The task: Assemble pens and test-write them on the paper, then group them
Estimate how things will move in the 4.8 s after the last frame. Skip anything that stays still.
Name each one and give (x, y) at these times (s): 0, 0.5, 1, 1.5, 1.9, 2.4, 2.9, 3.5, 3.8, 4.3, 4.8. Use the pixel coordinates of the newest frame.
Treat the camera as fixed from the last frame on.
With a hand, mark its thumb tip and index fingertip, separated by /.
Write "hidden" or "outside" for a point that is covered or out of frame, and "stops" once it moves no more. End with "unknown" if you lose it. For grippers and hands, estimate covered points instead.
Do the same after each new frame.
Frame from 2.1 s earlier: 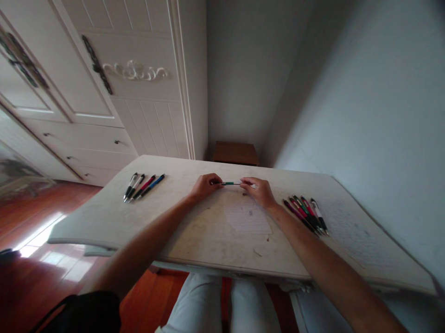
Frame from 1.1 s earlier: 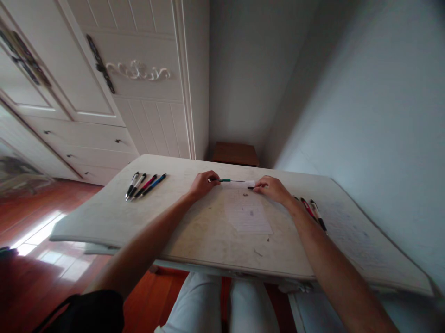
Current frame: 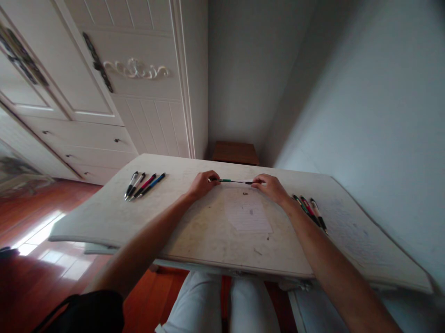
green pen: (222, 180) (225, 181) (228, 184) (230, 184) (230, 183) (231, 183) (233, 180) stops
black pen grip section: (250, 182) (247, 184) (242, 185) (241, 185) (241, 184) (241, 183) hidden hidden hidden hidden hidden
left hand: (219, 183)/(219, 181) (221, 184)/(221, 182) (225, 186)/(224, 184) (226, 187)/(225, 185) (226, 187)/(225, 185) (226, 186)/(225, 184) (227, 180)/(225, 177) (226, 178)/(223, 183) (228, 185)/(225, 172) (227, 184)/(224, 179) (227, 180)/(224, 183)
right hand: (252, 184)/(253, 184) (249, 185)/(249, 186) (244, 185)/(241, 186) (244, 185)/(241, 186) (244, 184)/(241, 184) (244, 182)/(241, 185) (247, 180)/(245, 183) stops

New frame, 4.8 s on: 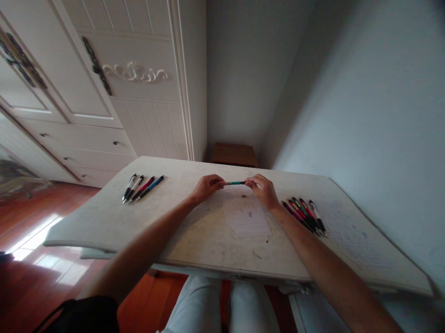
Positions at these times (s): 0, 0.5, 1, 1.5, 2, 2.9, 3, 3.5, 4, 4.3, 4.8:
green pen: (233, 183) (233, 182) (233, 183) (233, 182) (233, 182) (233, 183) (233, 183) (232, 183) (231, 185) (228, 178) (223, 175)
left hand: (226, 183)/(223, 186) (226, 181)/(223, 187) (225, 179)/(222, 187) (226, 181)/(224, 179) (228, 185)/(225, 176) (227, 186)/(224, 184) (228, 186)/(224, 178) (226, 185)/(223, 183) (225, 187)/(223, 186) (221, 181)/(219, 180) (217, 177)/(215, 176)
right hand: (245, 181)/(243, 184) (245, 181)/(243, 183) (245, 182)/(243, 183) (245, 182)/(243, 183) (245, 181)/(243, 183) (247, 181)/(245, 186) (246, 180)/(245, 185) (243, 184)/(244, 183) (243, 184)/(242, 188) (246, 180)/(244, 177) (243, 192)/(245, 193)

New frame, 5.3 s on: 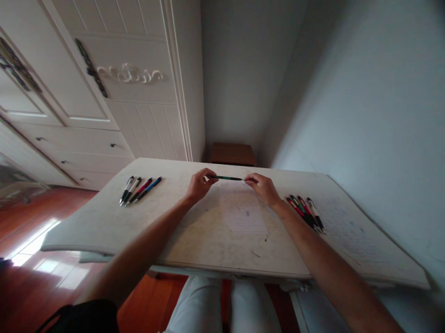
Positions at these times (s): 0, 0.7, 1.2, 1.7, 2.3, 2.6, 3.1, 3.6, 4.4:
left hand: (217, 179)/(215, 177) (216, 178)/(214, 176) (217, 178)/(214, 177) (217, 179)/(215, 177) (218, 181)/(217, 181) (224, 184)/(221, 177) (222, 184)/(220, 171) (223, 184)/(220, 172) (219, 179)/(218, 187)

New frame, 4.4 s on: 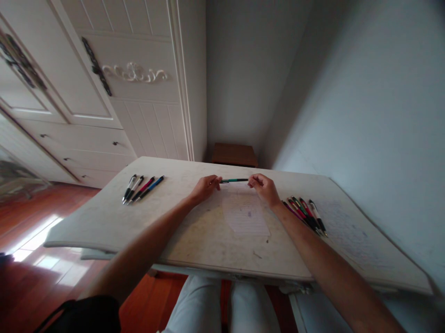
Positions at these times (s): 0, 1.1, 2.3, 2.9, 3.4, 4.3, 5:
green pen: (232, 180) (230, 181) (210, 185) (207, 187) (211, 190) (221, 187) (252, 185)
left hand: (222, 179)/(220, 187) (223, 182)/(222, 180) (211, 162)/(215, 172) (204, 166)/(205, 175) (206, 171)/(206, 176) (218, 172)/(225, 174) (221, 180)/(222, 173)
right hand: (249, 179)/(249, 182) (248, 182)/(248, 189) (251, 176)/(245, 190) (252, 176)/(245, 189) (252, 176)/(245, 189) (224, 201)/(225, 197) (237, 188)/(240, 189)

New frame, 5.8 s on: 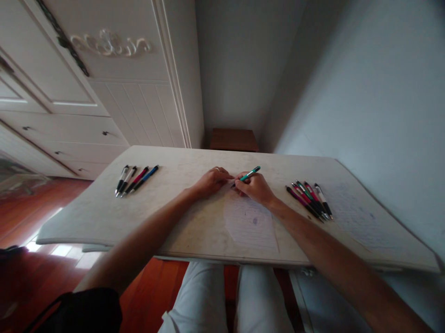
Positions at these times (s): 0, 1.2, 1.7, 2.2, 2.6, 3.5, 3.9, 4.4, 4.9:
right hand: (235, 183)/(235, 186) (236, 182)/(236, 185) (234, 188)/(234, 190) (234, 188)/(235, 190) (235, 185)/(235, 187) (238, 184)/(238, 186) (235, 192)/(236, 193) stops

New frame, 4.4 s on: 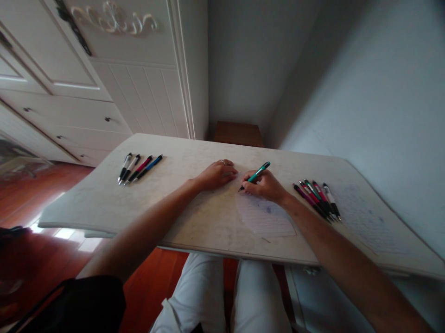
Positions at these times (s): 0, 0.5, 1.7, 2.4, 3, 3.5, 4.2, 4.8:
small lined paper sheet: (262, 206) (263, 204) (264, 203) (261, 193) (261, 194) (261, 194) (259, 195) (258, 196)

